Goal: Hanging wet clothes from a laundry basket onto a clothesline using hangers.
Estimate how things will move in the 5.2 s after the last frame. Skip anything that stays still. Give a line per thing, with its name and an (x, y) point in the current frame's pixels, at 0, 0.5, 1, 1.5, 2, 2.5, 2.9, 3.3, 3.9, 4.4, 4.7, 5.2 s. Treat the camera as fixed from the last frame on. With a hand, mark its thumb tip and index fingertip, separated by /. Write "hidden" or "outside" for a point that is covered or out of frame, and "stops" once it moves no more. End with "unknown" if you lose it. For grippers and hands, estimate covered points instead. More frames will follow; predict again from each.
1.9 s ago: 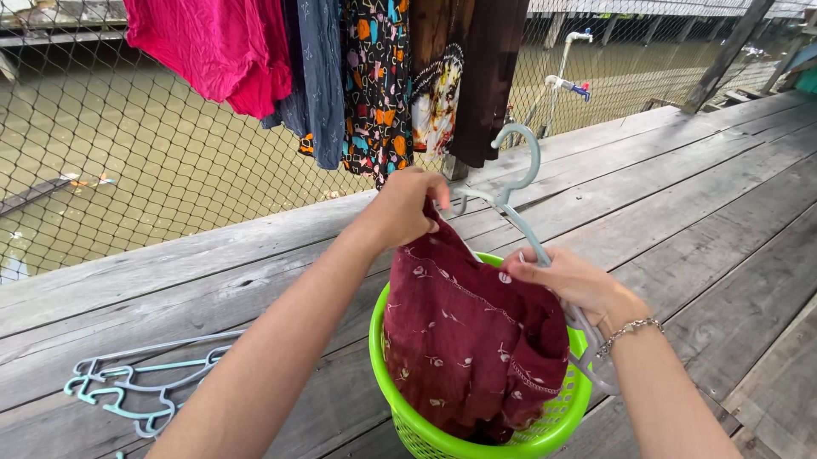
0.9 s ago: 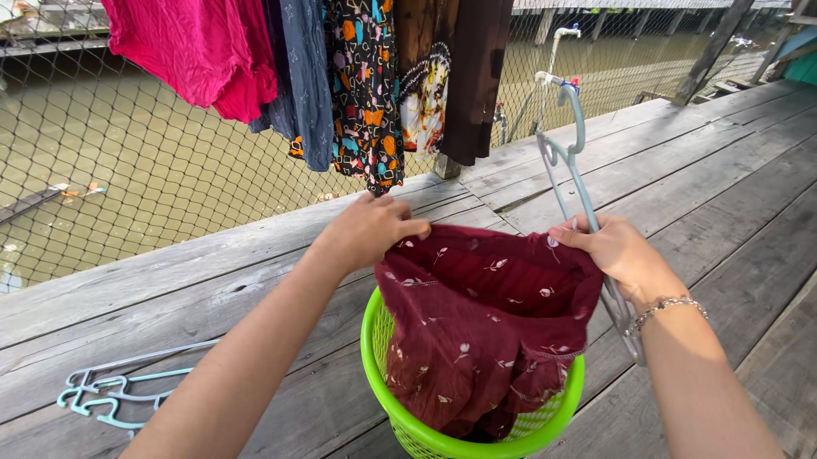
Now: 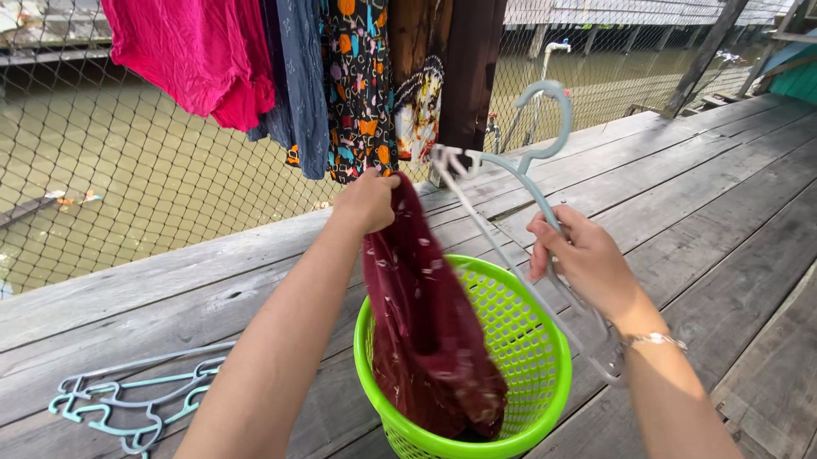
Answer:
maroon floral top: (428, 325) (409, 327) (419, 339) (414, 335) (403, 325) (463, 321) (467, 308) (467, 295) (563, 3) hidden hidden hidden
pale blue plastic hanger: (530, 210) (501, 246) (453, 240) (404, 199) (390, 207) (411, 211) (423, 203) (448, 166) outside hidden hidden hidden
left hand: (382, 210)/(399, 183) (358, 191)/(355, 169) (419, 205)/(435, 194) (383, 186)/(373, 182) (376, 199)/(363, 193) (397, 210)/(378, 214) (426, 223)/(385, 223) (444, 169)/(427, 172) outside unknown
right hand: (533, 225)/(532, 235) (525, 279)/(514, 289) (457, 261)/(460, 273) (530, 253)/(513, 253) (415, 320)/(420, 317) (587, 223)/(571, 204) (605, 189)/(593, 184) (500, 202)/(500, 182) outside unknown

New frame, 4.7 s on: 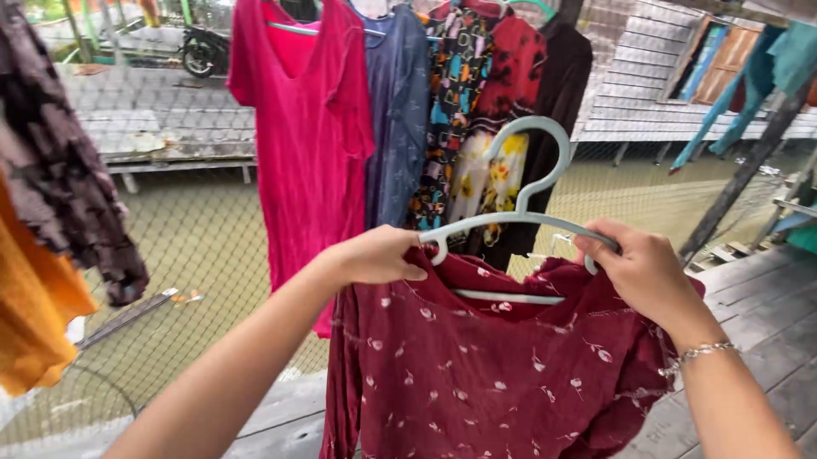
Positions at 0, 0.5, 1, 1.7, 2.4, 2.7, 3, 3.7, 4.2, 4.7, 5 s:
maroon floral top: (498, 370) (355, 355) (356, 365) (303, 350) (286, 255) (242, 207) (248, 186) (273, 108) (280, 89) (291, 89) (286, 92)
pale blue plastic hanger: (517, 221) (384, 197) (339, 217) (313, 214) (289, 143) (239, 104) (243, 79) outside outside outside outside
left hand: (420, 269)/(419, 262) (371, 192)/(344, 200) (321, 213)/(309, 221) (296, 209)/(286, 209) (270, 134)/(261, 144) (232, 101)/(226, 103) (225, 74)/(219, 82) (240, 51)/(238, 39) (246, 10)/(246, 9) (246, 7)/(246, 6) (237, 10)/(236, 10)
right hand: (580, 239)/(583, 249) (499, 288)/(500, 252) (524, 259)/(515, 272) (434, 245)/(434, 237) (352, 182)/(357, 188) (299, 162)/(288, 134) (294, 131)/(301, 121) (269, 14)/(282, 11) outside outside outside

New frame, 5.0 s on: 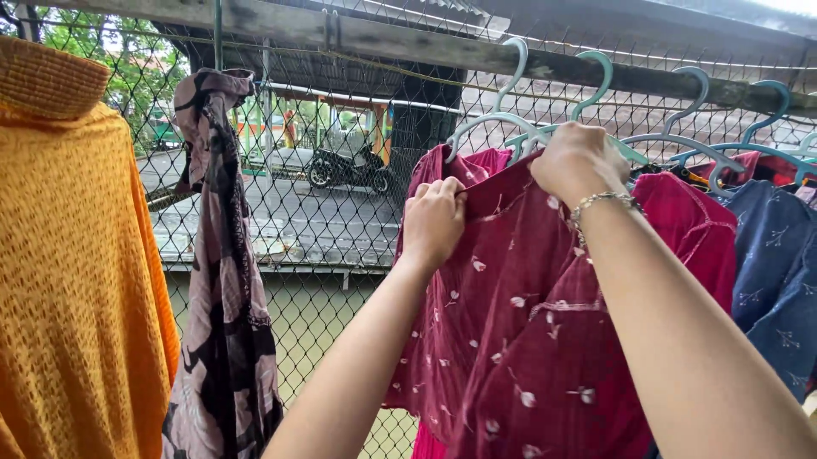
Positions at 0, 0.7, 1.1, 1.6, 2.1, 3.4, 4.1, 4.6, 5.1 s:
maroon floral top: (517, 312) (514, 327) (537, 360) (532, 367) (524, 397) hidden hidden hidden hidden
left hand: (467, 193)/(461, 190) (476, 216)/(474, 196) (472, 249)/(480, 212) outside/(496, 438) outside outside outside outside outside
right hand: (534, 165)/(567, 159) (569, 236)/(588, 205) (576, 279)/(593, 243) outside/(566, 441) outside outside outside outside unknown

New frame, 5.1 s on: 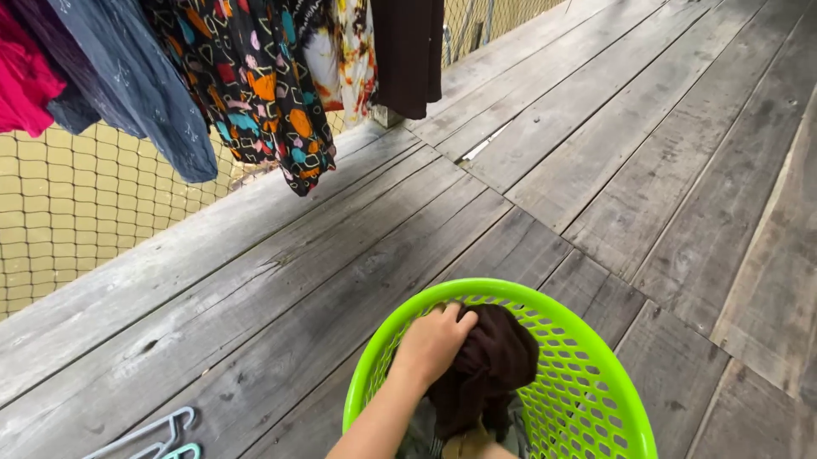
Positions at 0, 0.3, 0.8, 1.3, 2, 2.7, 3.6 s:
dark brown garment: (485, 363) (488, 325) (483, 414) hidden hidden hidden hidden
gray blouse with checkered collar: (469, 413) (503, 398) outside hidden hidden hidden hidden
left hand: (454, 337)/(464, 324) (462, 334)/(466, 322) (693, 278)/(744, 215) unknown

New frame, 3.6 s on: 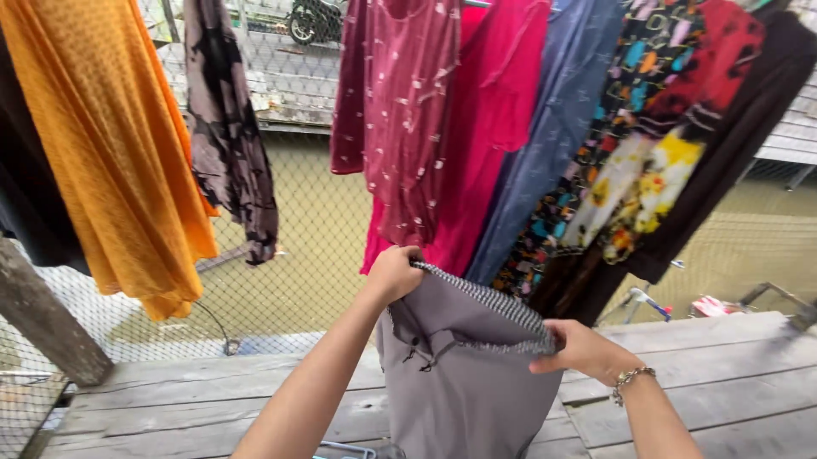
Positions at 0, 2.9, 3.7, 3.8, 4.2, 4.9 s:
gray blouse with checkered collar: (466, 376) (375, 245) (409, 279) (413, 277) (402, 283) (359, 232)
gray plastic hanger: hidden hidden (512, 227) (527, 222) (487, 213) (445, 187)
left hand: (421, 270)/(421, 259) (384, 188)/(375, 171) (431, 216)/(433, 203) (431, 211)/(430, 199) (420, 191)/(425, 190) (438, 162)/(431, 153)

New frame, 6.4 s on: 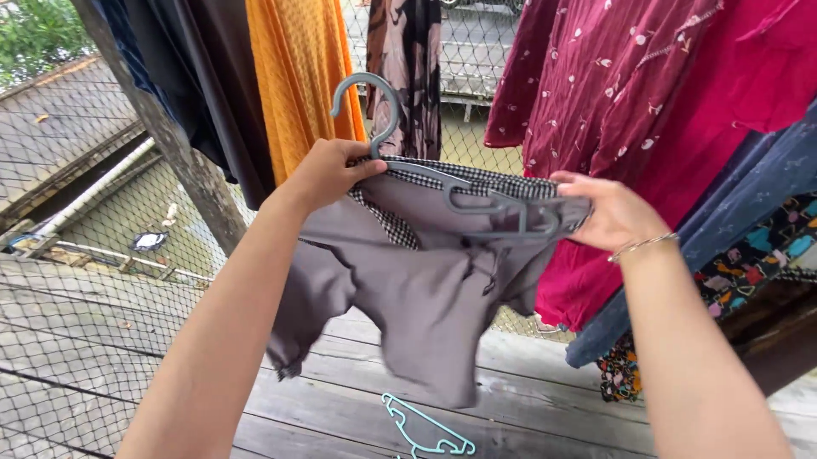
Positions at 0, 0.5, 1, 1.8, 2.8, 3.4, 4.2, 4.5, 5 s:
gray blouse with checkered collar: (415, 274) (469, 273) (505, 275) (508, 303) (528, 297) (531, 310) (681, 189) (645, 117) (591, 63)
gray plastic hanger: (402, 176) (457, 138) (512, 159) (517, 161) (554, 155) (559, 195) outside outside outside
left hand: (385, 165)/(375, 162) (463, 142)/(444, 138) (497, 180)/(474, 147) (493, 148)/(476, 143) (496, 172)/(472, 156) (508, 187)/(489, 174) (533, 122)/(540, 96) (585, 38)/(582, 8) outside
right hand: (564, 185)/(549, 178) (547, 177)/(541, 165) (569, 187)/(577, 172) (601, 221)/(607, 179) (643, 212)/(648, 185) (598, 233)/(594, 244) (764, 1)/outside outside outside

